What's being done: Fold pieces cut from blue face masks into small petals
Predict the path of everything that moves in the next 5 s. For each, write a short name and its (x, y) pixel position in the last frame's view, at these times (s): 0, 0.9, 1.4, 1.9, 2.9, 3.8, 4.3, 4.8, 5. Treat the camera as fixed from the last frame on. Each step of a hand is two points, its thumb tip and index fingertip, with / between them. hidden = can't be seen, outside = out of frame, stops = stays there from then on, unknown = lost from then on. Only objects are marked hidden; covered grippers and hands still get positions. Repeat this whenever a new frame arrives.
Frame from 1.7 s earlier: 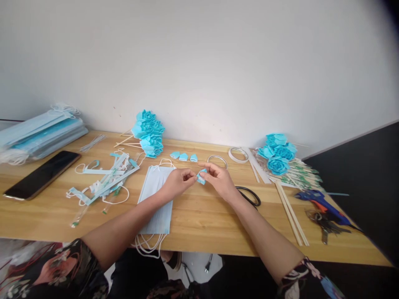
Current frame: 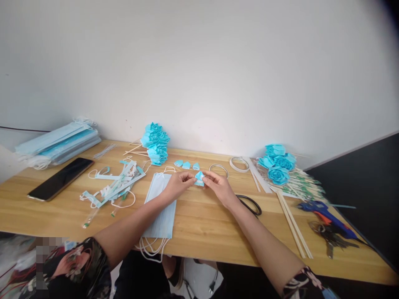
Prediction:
small folded blue petal: (199, 179) (214, 169) (210, 171) (197, 181) (199, 159) stops
pale blue face mask with ear loops: (160, 207) (160, 207) (160, 207) (160, 207) (159, 205) (204, 191) (220, 192) (213, 195) (209, 198)
pale blue face mask with ear loops: hidden hidden hidden hidden hidden (183, 199) (189, 195) (167, 201) (168, 198)
left hand: (198, 179)/(195, 183) (196, 186)/(199, 184) (188, 173)/(191, 172) (166, 201)/(172, 194) (144, 217)/(151, 209) (174, 189)/(180, 185) (185, 191)/(184, 194) (166, 213)/(170, 201) (170, 214)/(174, 202)
right hand: (203, 179)/(200, 175) (214, 169)/(215, 168) (212, 170)/(212, 165) (202, 186)/(196, 186) (169, 185)/(169, 183) (216, 163)/(207, 157) (221, 160)/(211, 156) (213, 166)/(206, 159) (210, 169)/(202, 162)

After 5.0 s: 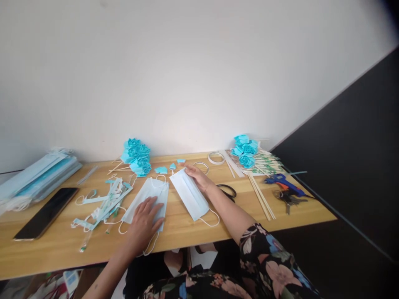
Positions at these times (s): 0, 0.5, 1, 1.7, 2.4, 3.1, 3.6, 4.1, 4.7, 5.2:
pale blue face mask with ear loops: (189, 194) (187, 197) (182, 188) (180, 183) (185, 190) (181, 188) (183, 184) (180, 172) (173, 164) (172, 167)
left hand: (161, 217)/(163, 206) (178, 189)/(176, 178) (176, 173)/(179, 168) (171, 171)/(173, 167) (180, 178)/(181, 174) (185, 183)/(183, 181) (184, 184)/(183, 186) (182, 180)/(182, 179) (167, 169)/(173, 170) (169, 170)/(172, 167)
right hand: (185, 170)/(180, 165) (183, 173)/(178, 167) (193, 160)/(191, 156) (185, 166)/(191, 175) (187, 165)/(193, 173) (186, 166)/(185, 169) (190, 162)/(189, 168) (194, 159)/(187, 165) (183, 173)/(179, 167) (182, 174)/(178, 170)

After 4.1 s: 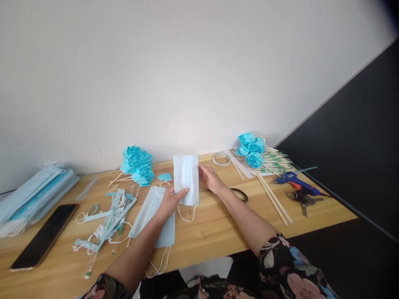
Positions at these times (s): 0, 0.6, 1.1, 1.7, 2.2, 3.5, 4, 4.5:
pale blue face mask with ear loops: (186, 180) (178, 172) (178, 176) (182, 181) (185, 187) (187, 181) (194, 184) (197, 185)
left hand: (189, 189)/(189, 187) (172, 178)/(178, 177) (174, 179)/(177, 175) (169, 177)/(176, 175) unknown
right hand: (201, 164)/(193, 172) (190, 182)/(184, 174) (189, 183)/(183, 177) (195, 169)/(199, 179) (191, 177)/(189, 169) (197, 167)/(199, 169) (204, 161)/(202, 167) unknown

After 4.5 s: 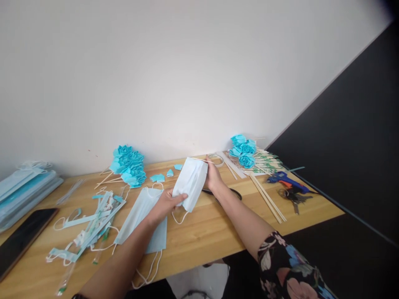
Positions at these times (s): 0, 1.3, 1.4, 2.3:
pale blue face mask with ear loops: (190, 184) (184, 166) (186, 166) (174, 175)
left hand: (186, 194)/(183, 199) (183, 187)/(182, 196) (183, 188)/(182, 195) (169, 179)/(171, 177)

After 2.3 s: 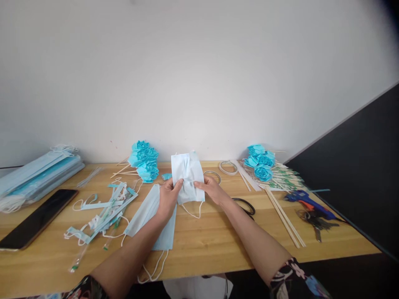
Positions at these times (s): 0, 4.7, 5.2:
pale blue face mask with ear loops: (188, 177) (185, 194) (187, 194)

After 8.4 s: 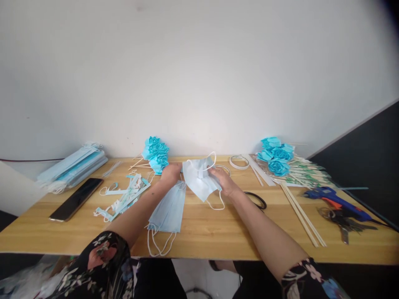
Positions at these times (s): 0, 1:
pale blue face mask with ear loops: (201, 178) (218, 158)
left hand: (182, 171)/(184, 170) (188, 167)/(193, 163)
right hand: (207, 167)/(206, 173) (224, 155)/(221, 154)

